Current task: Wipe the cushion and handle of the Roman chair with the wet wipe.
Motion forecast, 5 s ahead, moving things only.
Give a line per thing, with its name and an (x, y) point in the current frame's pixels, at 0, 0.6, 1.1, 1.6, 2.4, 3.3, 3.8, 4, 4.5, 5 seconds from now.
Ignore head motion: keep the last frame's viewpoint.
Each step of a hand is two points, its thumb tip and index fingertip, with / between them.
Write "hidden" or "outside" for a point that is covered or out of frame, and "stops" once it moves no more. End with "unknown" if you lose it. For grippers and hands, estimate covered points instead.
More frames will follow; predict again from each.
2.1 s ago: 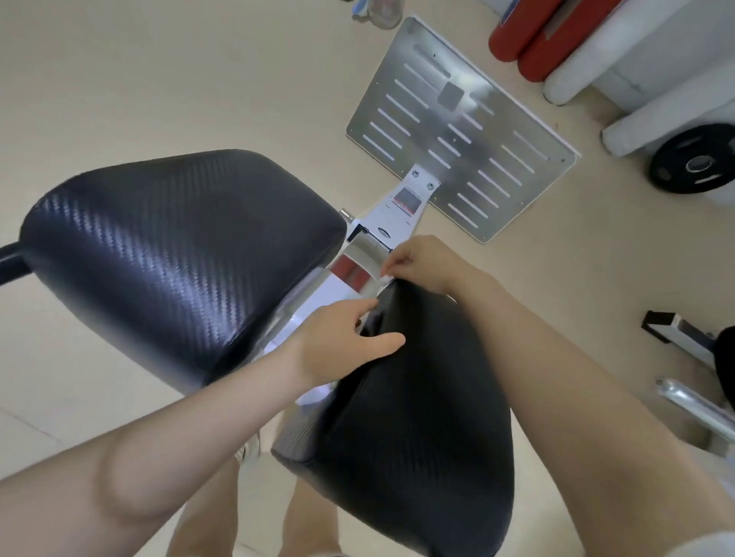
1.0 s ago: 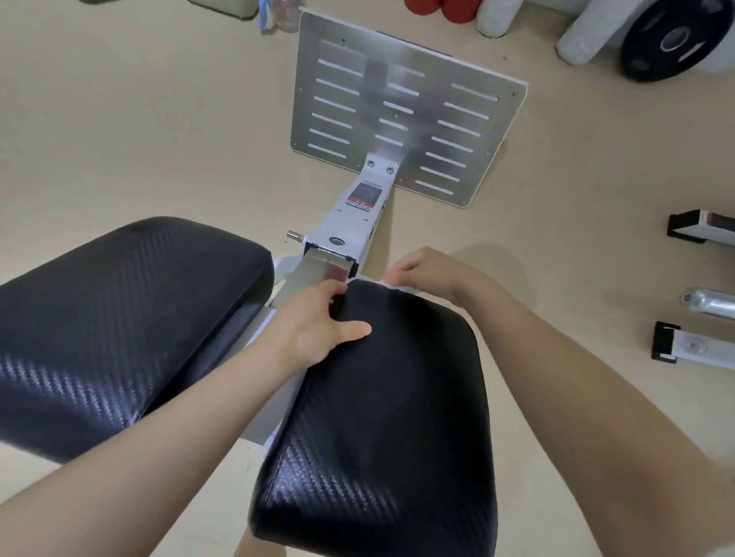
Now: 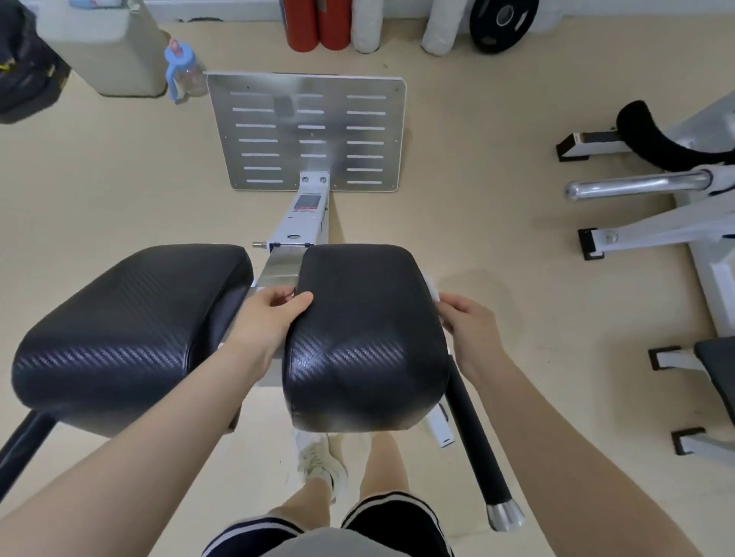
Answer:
white wet wipe: (434, 293) (437, 350) (440, 400) (377, 430) (262, 406) (513, 465) (453, 346) (452, 375) (456, 363) (479, 415)
left hand: (311, 291)/(311, 294) (289, 355)/(288, 338) (296, 407)/(287, 374) (290, 408)/(287, 373) (168, 473)/(182, 469) (390, 498)/(406, 483) (481, 448)/(470, 429) (482, 448)/(471, 432) (474, 456)/(477, 430) (460, 483)/(468, 426)
right hand: (429, 303)/(424, 298) (440, 391)/(428, 380) (433, 404)/(425, 397) (381, 432)/(373, 442) (285, 429)/(279, 415) (510, 454)/(505, 461) (463, 341)/(455, 343) (459, 374)/(450, 379) (464, 364)/(454, 369) (486, 397)/(469, 402)

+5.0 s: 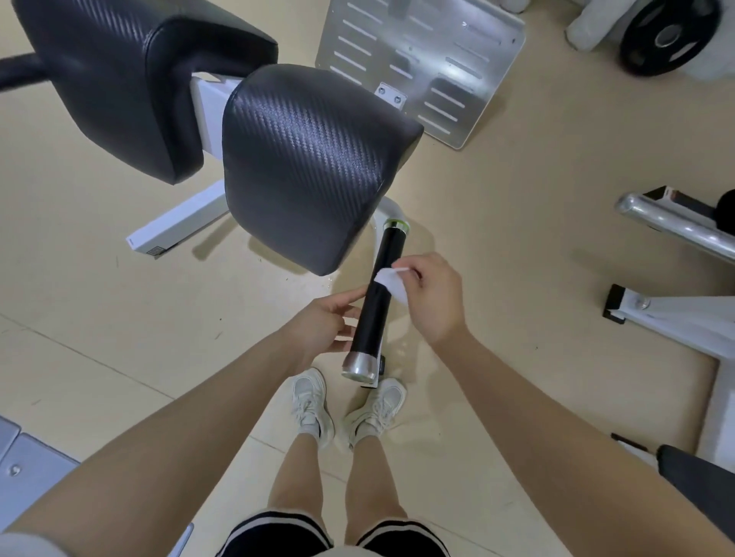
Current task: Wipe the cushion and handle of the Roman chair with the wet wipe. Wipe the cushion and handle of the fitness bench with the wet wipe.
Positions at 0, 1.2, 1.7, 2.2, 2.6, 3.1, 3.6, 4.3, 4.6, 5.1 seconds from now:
white wet wipe: (393, 283) (438, 253) (398, 301) (395, 324) (624, 472) outside outside outside outside outside
left hand: (338, 331)/(377, 291) (364, 294)/(372, 278) (373, 311)/(376, 275) (356, 302)/(374, 289) (583, 450)/(598, 402) outside outside outside outside outside
right hand: (408, 268)/(391, 266) (454, 247)/(445, 245) (389, 305)/(382, 302) (400, 321)/(394, 321) (674, 461)/(660, 460) outside outside outside outside outside

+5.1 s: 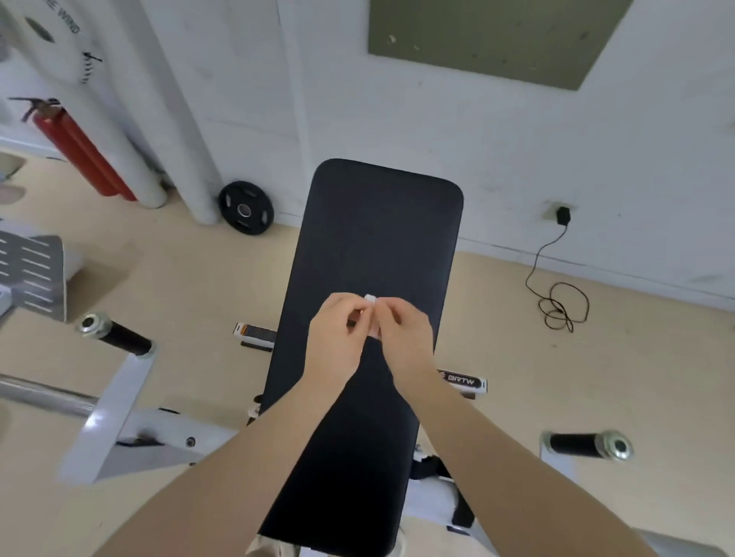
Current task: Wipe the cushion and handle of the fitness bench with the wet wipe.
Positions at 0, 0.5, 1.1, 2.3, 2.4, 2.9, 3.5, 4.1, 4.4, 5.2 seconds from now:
white wet wipe: (370, 302) (365, 220) (323, 186) (337, 181) (332, 209) (349, 186) (358, 197) (370, 209) (369, 237) (401, 172)
left hand: (367, 309)/(370, 307) (324, 238)/(306, 195) (316, 252)/(308, 203) (316, 254)/(305, 205) (316, 253)/(303, 204) (326, 266)/(321, 200) (328, 263)/(320, 197) (326, 265)/(308, 205) (339, 267)/(304, 232) (362, 257)/(304, 236)
right hand: (377, 302)/(367, 308) (369, 208)/(363, 207) (334, 185)/(326, 186) (345, 181)/(340, 183) (345, 213)/(336, 211) (361, 190)/(352, 189) (371, 203)/(361, 200) (379, 212)/(373, 211) (380, 242)/(371, 238) (411, 175)/(407, 174)

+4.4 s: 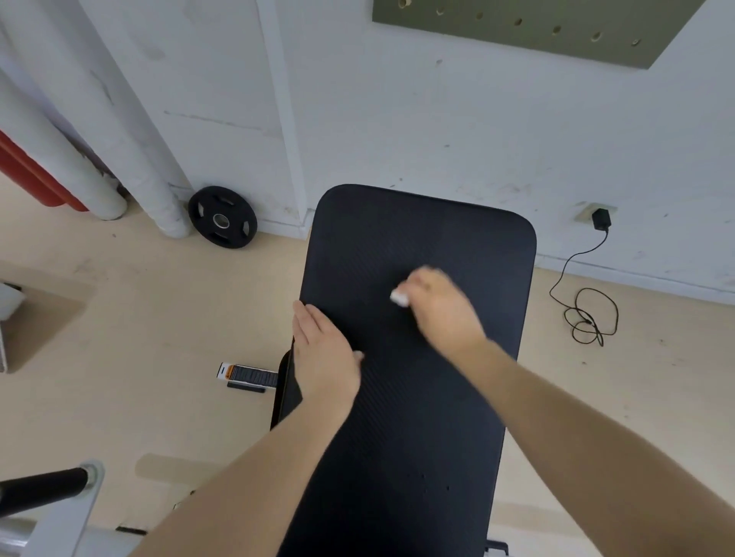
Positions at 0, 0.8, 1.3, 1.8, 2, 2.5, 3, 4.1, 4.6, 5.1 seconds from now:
white wet wipe: (400, 297) (441, 200) (444, 235) (441, 290) (466, 210) (476, 243) (471, 340) (461, 384) (469, 320) (439, 339)
left hand: (359, 347)/(304, 297) (390, 327)/(304, 302) (389, 326)/(304, 301) (413, 332)/(327, 306) (411, 330)/(326, 306) (409, 331)/(324, 306) (411, 332)/(325, 307) (377, 397)/(306, 354) (365, 410)/(319, 343) (368, 410)/(318, 343)
right hand: (416, 304)/(403, 300) (458, 205)/(450, 202) (457, 235)/(454, 235) (461, 292)/(446, 287) (479, 217)/(474, 214) (489, 244)/(479, 240) (488, 346)/(473, 335) (478, 389)/(464, 378) (486, 325)/(477, 320) (447, 342)/(445, 337)

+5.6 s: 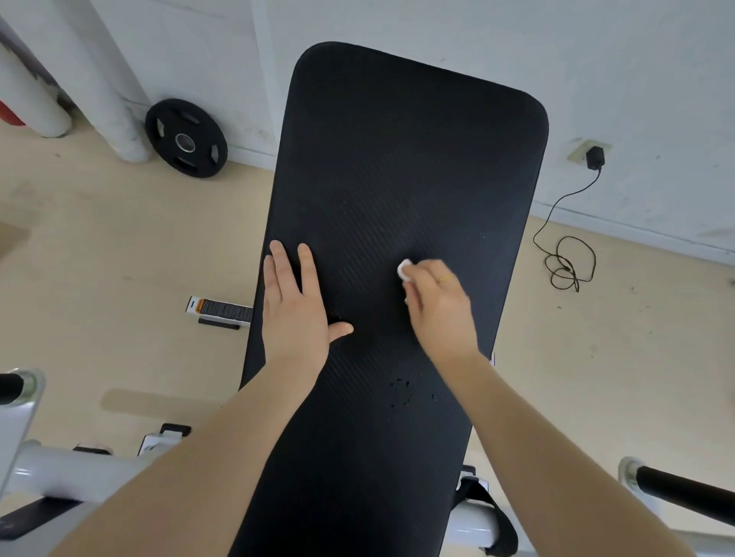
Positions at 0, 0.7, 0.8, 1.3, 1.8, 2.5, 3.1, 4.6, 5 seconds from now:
white wet wipe: (404, 271) (358, 322) (358, 307) (338, 301) (330, 218) (260, 273) (278, 308) (324, 345) (345, 282)
left hand: (352, 316)/(298, 239) (351, 316)/(296, 237) (352, 316)/(297, 237) (339, 322)/(299, 238) (298, 329)/(291, 247) (255, 326)/(260, 276) (244, 352)/(267, 288) (282, 340)/(259, 269) (334, 344)/(285, 270)
right hand: (408, 279)/(405, 269) (379, 339)/(362, 323) (381, 321)/(363, 308) (364, 321)/(344, 304) (351, 235)/(334, 222) (276, 291)/(263, 275) (297, 319)/(281, 310) (342, 365)/(328, 352) (365, 292)/(352, 288)

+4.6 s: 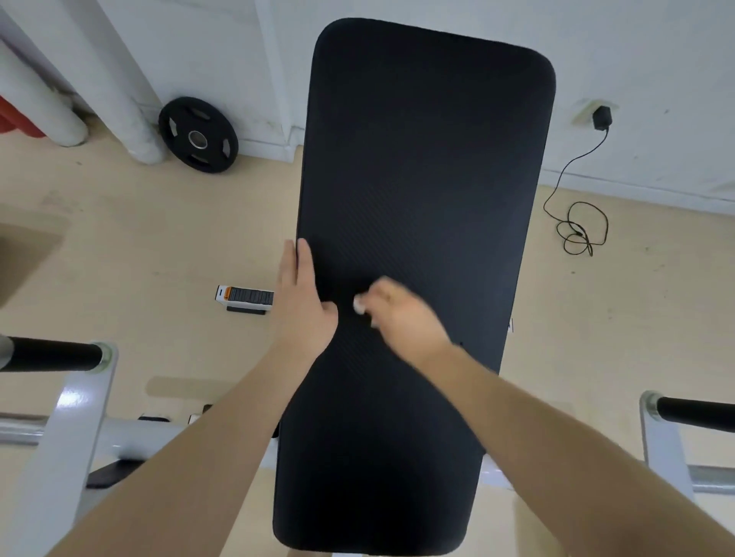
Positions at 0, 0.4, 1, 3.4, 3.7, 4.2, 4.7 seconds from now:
white wet wipe: (359, 303) (375, 245) (419, 226) (498, 325) (466, 325) (458, 273) (425, 324)
left hand: (323, 300)/(297, 237) (368, 303)/(320, 237) (366, 304)/(320, 240) (436, 325)/(410, 271) (409, 357)/(373, 297) (372, 369)/(326, 305) (354, 370)/(326, 304)
right hand: (377, 320)/(365, 310) (393, 253)/(381, 250) (433, 232)/(424, 229) (506, 322)/(489, 314) (479, 340)/(469, 326) (475, 281)/(461, 269) (439, 332)/(425, 326)

